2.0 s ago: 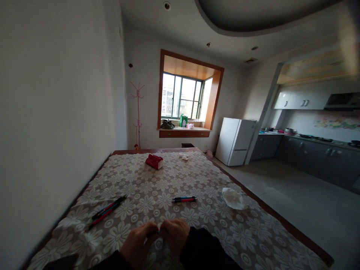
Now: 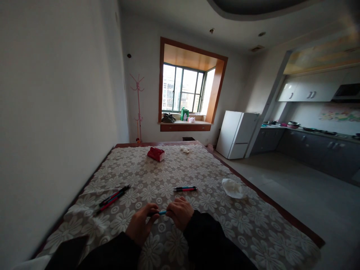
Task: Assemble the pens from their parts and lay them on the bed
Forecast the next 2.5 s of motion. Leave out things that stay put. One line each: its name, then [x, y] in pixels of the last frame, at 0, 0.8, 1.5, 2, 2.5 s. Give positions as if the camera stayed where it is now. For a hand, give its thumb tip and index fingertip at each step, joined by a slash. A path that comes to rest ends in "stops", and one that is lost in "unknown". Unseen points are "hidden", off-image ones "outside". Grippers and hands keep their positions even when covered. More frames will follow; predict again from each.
blue pen with black grip: [162, 212] [164, 204] [161, 200] [165, 203] [187, 189]
left hand: [157, 214]/[157, 209] [153, 208]/[153, 205] [150, 203]/[145, 199] [155, 206]/[152, 203] [137, 201]/[137, 192]
right hand: [166, 213]/[168, 212] [170, 204]/[170, 201] [175, 202]/[170, 200] [177, 199]/[175, 200] [199, 192]/[197, 190]

